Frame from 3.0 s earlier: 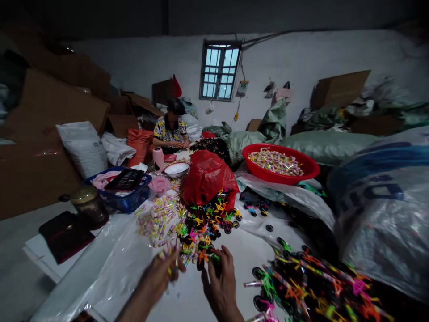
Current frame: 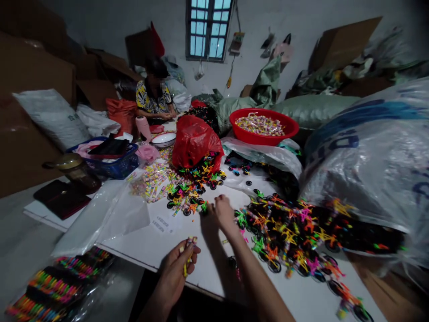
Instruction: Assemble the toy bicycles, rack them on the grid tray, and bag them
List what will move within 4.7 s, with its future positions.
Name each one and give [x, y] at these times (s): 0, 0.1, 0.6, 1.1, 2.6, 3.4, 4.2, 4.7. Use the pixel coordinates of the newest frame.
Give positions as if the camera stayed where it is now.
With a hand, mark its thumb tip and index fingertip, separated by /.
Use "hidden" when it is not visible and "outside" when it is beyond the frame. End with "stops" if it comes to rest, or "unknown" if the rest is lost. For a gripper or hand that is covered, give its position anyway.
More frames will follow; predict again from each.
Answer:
green toy bicycle with orange fork: hidden hidden [190, 237] [194, 246] hidden hidden hidden hidden
orange toy bicycle with green fork: hidden hidden hidden hidden [190, 203] [198, 233] [253, 214] hidden
first bunch of candy tubes: [188, 250] [182, 247] [173, 245] [181, 260] [165, 228] [182, 244] hidden hidden
left hand: [193, 245]/[194, 243] [191, 240]/[191, 240] [185, 241]/[186, 238] [189, 256]/[187, 254] [177, 217]/[177, 219] [193, 237]/[195, 235] [180, 233]/[185, 233] [166, 184]/[163, 185]
right hand: [218, 204]/[219, 204] [205, 205]/[206, 206] [192, 233]/[194, 243] [193, 245]/[196, 255] [186, 217]/[184, 214] [201, 230]/[200, 239] [250, 218]/[250, 225] [196, 207]/[193, 207]

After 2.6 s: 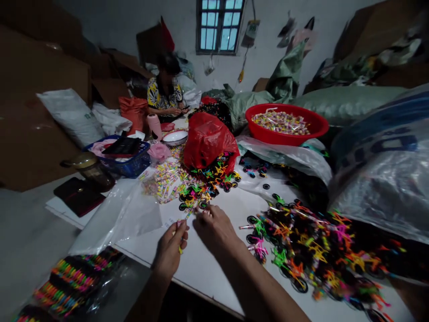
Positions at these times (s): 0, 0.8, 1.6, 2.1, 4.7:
orange toy bicycle with green fork: [203, 207] [214, 242] [279, 227] hidden hidden
first bunch of candy tubes: [178, 233] [196, 252] hidden hidden hidden
left hand: [190, 222]/[189, 223] [209, 247]/[210, 243] [194, 241]/[199, 240] [177, 184]/[174, 185] [198, 218]/[196, 218]
right hand: [199, 222]/[197, 217] [218, 240]/[217, 249] [277, 232]/[275, 238] [208, 210]/[206, 209] [212, 234]/[209, 233]

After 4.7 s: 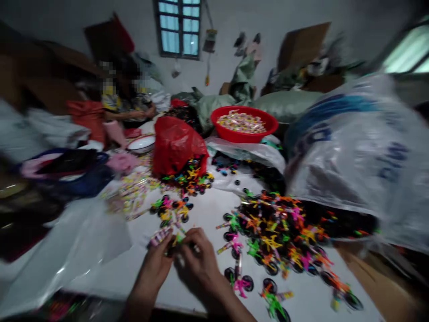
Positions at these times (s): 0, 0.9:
green toy bicycle: [180, 238] [179, 260]
second bunch of candy tubes: [161, 236] [157, 274]
left hand: [168, 231]/[168, 231] [170, 274]/[166, 270]
right hand: [183, 246]/[180, 246] [177, 258]/[184, 270]

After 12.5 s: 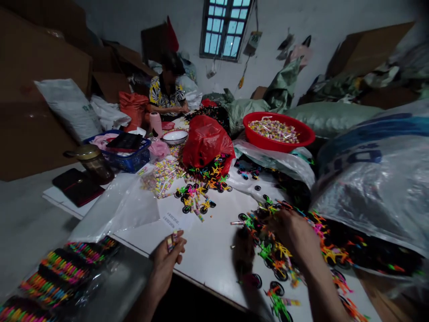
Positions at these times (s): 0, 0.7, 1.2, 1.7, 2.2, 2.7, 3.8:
yellow toy bicycle with blue fork: hidden [206, 225] [205, 235] [208, 238] [202, 242] hidden hidden
second bunch of candy tubes: [172, 241] [189, 224] [184, 234] [191, 245] [189, 251] hidden hidden
left hand: [189, 239]/[187, 233] [203, 220]/[199, 220] [198, 230]/[196, 229] [203, 244]/[202, 243] [203, 250]/[202, 249] [172, 192]/[172, 193] [172, 181]/[172, 182]
right hand: [257, 217]/[256, 219] [207, 233]/[204, 220] [204, 235]/[205, 240] [208, 237]/[211, 243] [205, 239]/[208, 249] [201, 197]/[198, 191] [212, 195]/[210, 195]

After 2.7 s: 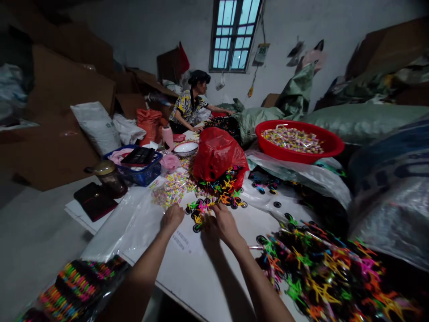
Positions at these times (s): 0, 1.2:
left hand: [183, 208]/[183, 209] [183, 196]/[183, 197]
right hand: [214, 216]/[210, 209] [226, 214]/[223, 214]

